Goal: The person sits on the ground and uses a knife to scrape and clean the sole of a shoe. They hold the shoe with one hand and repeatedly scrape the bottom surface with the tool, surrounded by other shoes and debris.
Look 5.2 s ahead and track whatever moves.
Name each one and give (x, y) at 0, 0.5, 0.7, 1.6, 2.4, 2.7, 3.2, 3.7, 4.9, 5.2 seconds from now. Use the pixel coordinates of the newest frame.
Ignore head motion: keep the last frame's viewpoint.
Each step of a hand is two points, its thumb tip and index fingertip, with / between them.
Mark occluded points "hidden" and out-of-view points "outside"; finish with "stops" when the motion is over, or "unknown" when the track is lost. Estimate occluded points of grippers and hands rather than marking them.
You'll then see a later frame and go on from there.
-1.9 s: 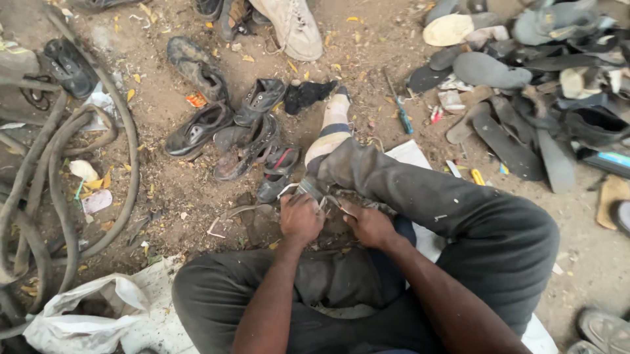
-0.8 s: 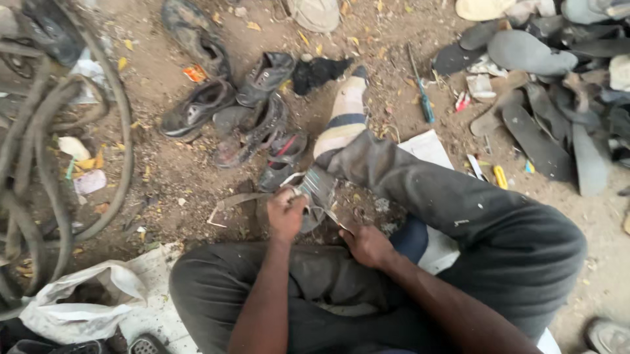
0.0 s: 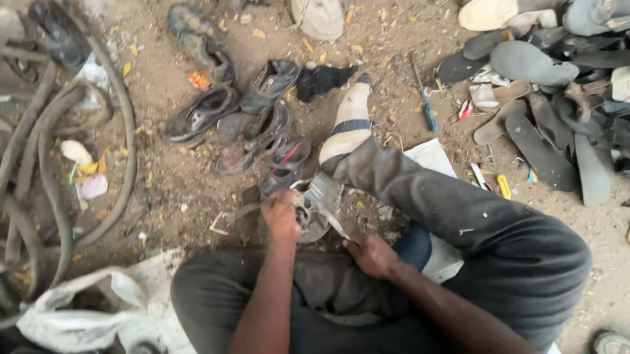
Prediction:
knife: (340, 231) (348, 250) (337, 236) (338, 239) (350, 212) (344, 222) (315, 191) (334, 234) (325, 228) (327, 236)
grey shoe sole with striped tread: (318, 206) (324, 208) (324, 207) (323, 207) (321, 202) (320, 204) (325, 197) (325, 210) (331, 206) (330, 208)
grey-brown shoe upper with strap: (297, 209) (302, 212) (305, 214) (304, 210) (295, 210) (287, 205) (290, 205) (297, 218) (275, 235) (269, 243)
left hand: (289, 191)/(291, 193) (292, 191)/(294, 197) (290, 190)/(293, 196) (289, 189)/(291, 193) (325, 234)/(330, 216) (308, 206)/(297, 194) (307, 201)/(303, 203) (306, 214)/(299, 216) (308, 238)/(303, 239) (312, 257)/(309, 251)
right hand: (350, 249)/(352, 244) (354, 264)/(349, 238) (345, 255)/(346, 242) (345, 254)/(348, 244) (357, 236)/(357, 213) (349, 237)/(346, 215) (328, 222)/(327, 212) (340, 245)/(337, 225) (336, 240)/(325, 225) (336, 250)/(326, 235)

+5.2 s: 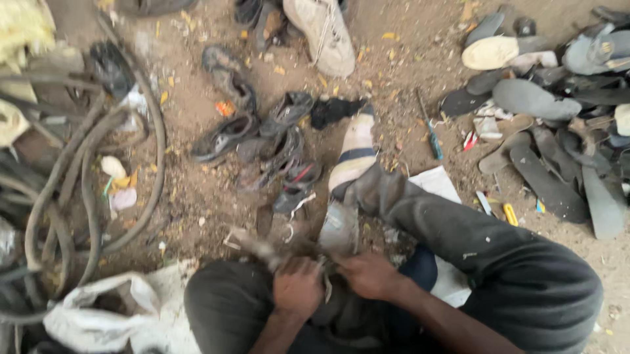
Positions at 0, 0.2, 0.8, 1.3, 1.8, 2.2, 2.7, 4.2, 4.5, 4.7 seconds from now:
knife: (335, 258) (338, 252) (350, 232) (353, 244) (345, 235) (329, 228) (337, 239) hidden (345, 237) (342, 228)
grey shoe sole with striped tread: (339, 230) (339, 232) (337, 220) (340, 192) (336, 207) (335, 208) (335, 211) (313, 211) (313, 204) (316, 212)
grey-brown shoe upper with strap: (278, 262) (288, 263) (304, 251) (302, 227) (313, 235) (315, 241) (316, 244) (561, 120) hidden hidden
left hand: (319, 278)/(316, 271) (330, 288)/(322, 276) (333, 250)/(333, 237) (342, 217)/(343, 209) (305, 217)/(315, 233) (308, 223)/(316, 242) (298, 228)/(308, 246) (529, 160)/(533, 122) (327, 202)/(311, 191) (317, 226)/(303, 230)
right hand: (342, 272)/(333, 257) (346, 273)/(343, 269) (360, 252)/(356, 234) (371, 277)/(369, 249) (352, 249)/(350, 232) (342, 251)/(337, 230) (345, 269)/(342, 244) (325, 262)/(327, 251) (339, 246)/(342, 231) (339, 239)/(341, 225)

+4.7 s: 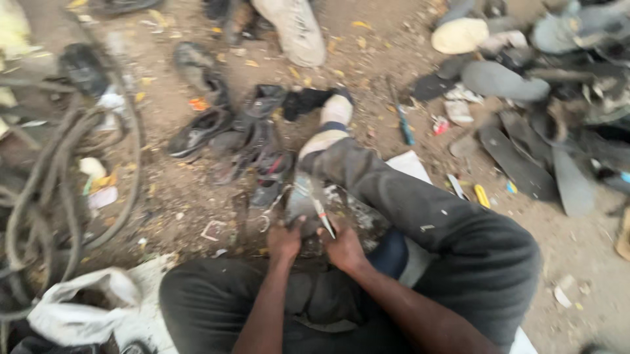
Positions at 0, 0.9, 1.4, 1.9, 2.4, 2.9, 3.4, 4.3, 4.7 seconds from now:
knife: (324, 218) (329, 205) (344, 206) (330, 215) (328, 206) (349, 193) (333, 204) (342, 209) (339, 208)
small black shoe with red trim: (273, 177) (273, 177) (273, 177) (273, 177) (273, 185) (305, 200) (306, 189) stops
worn dark brown shoe: (244, 155) (244, 155) (240, 154) (208, 186) (213, 193) stops
left hand: (302, 218)/(289, 223) (130, 307)/(106, 306) (246, 178)/(228, 168) (236, 208)/(219, 208) (287, 203)/(280, 201) (290, 202)/(296, 182) (321, 196)/(318, 190) (320, 198)/(315, 201) (316, 192)/(310, 195)
right hand: (321, 229)/(324, 215) (330, 227)/(333, 216) (342, 227)/(350, 208) (332, 237)/(333, 227) (329, 230)/(334, 213) (346, 219)/(351, 200) (337, 228)/(341, 210) (347, 225)/(350, 210) (342, 221)/(340, 209)

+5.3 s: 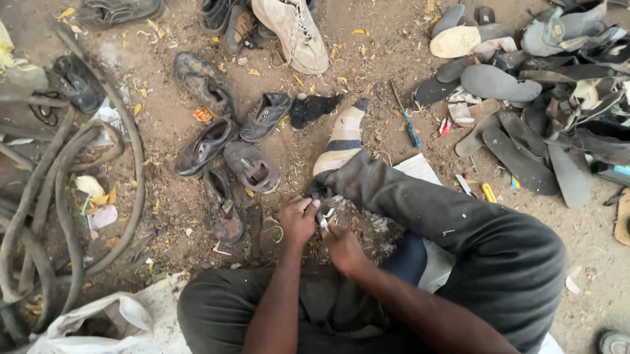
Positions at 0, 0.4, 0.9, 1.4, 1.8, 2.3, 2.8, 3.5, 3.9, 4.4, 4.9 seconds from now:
knife: (323, 222) (323, 255) (330, 250) (330, 248) (331, 239) (330, 252) (326, 235) (337, 209) (330, 226) (326, 221) (325, 231)
small black shoe with red trim: (315, 197) (319, 201) (324, 214) (330, 211) (329, 208) (332, 207) (328, 206) (294, 207) (301, 209) (300, 198) (304, 201)
left hand: (318, 198)/(312, 197) (313, 199)/(310, 202) (314, 201)/(312, 197) (324, 221)/(326, 214) (325, 225)/(326, 228) (337, 222)/(332, 220) (331, 207)/(322, 205) (329, 197)/(321, 193) (319, 195)/(314, 193) (309, 178)/(305, 181) (314, 206)/(308, 203)
right hand: (327, 236)/(328, 234) (320, 251)/(322, 243) (327, 263)/(331, 260) (326, 258)/(326, 254) (328, 248)/(327, 253) (323, 260)/(322, 262) (321, 244)/(323, 249) (341, 222)/(344, 221) (327, 237)/(329, 230) (327, 235)/(331, 229) (325, 242)/(324, 237)

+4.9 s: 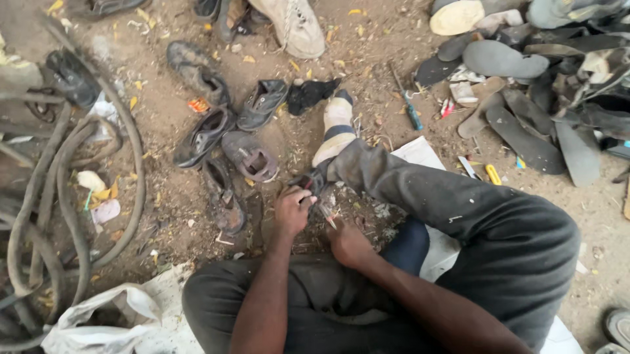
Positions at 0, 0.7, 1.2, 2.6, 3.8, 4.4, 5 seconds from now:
knife: (328, 218) (327, 241) (343, 238) (350, 217) (356, 229) (345, 223) (363, 201)
small black shoe with red trim: (305, 189) (312, 203) (325, 203) (319, 196) (309, 205) (330, 216) (313, 188)
left hand: (316, 194)/(310, 191) (308, 194)/(303, 189) (323, 200)/(325, 198) (330, 200)/(323, 201) (317, 213)/(294, 203) (330, 234)/(317, 237) (330, 191)/(310, 193)
right hand: (328, 230)/(327, 224) (329, 252)/(330, 244) (353, 276)/(345, 260) (353, 234)/(357, 228) (364, 250)/(362, 232) (353, 245)/(346, 227) (373, 224)/(374, 208)

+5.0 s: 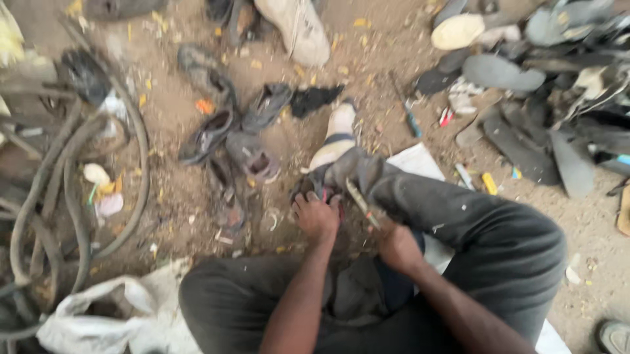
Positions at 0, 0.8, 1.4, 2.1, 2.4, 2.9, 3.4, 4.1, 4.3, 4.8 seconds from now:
knife: (362, 206) (361, 207) (359, 207) (360, 211) (350, 205) (340, 219) (327, 213) (332, 229) (326, 229) (323, 243)
small black shoe with red trim: (313, 192) (317, 201) (302, 210) hidden hidden hidden hidden hidden hidden hidden
small purple-grey shoe: (254, 156) (254, 156) (254, 156) (265, 154) (303, 191) (315, 191) (315, 193) (315, 195) (315, 197) (328, 210)
left hand: (330, 195)/(310, 196) (441, 120)/(436, 96) (296, 238)/(290, 223) (284, 176)/(274, 166) (303, 223)/(296, 207) (311, 212)/(308, 202) (311, 212)/(310, 207) (311, 210)/(309, 210) (307, 207)/(307, 208) (313, 215)/(310, 214)
right hand: (371, 229)/(373, 214) (353, 234)/(350, 223) (370, 230)/(370, 212) (368, 233)/(368, 216) (361, 231)/(361, 208) (345, 233)/(343, 218) (330, 224)/(330, 209) (336, 242)/(338, 227) (329, 243)/(327, 231) (322, 251)/(321, 244)

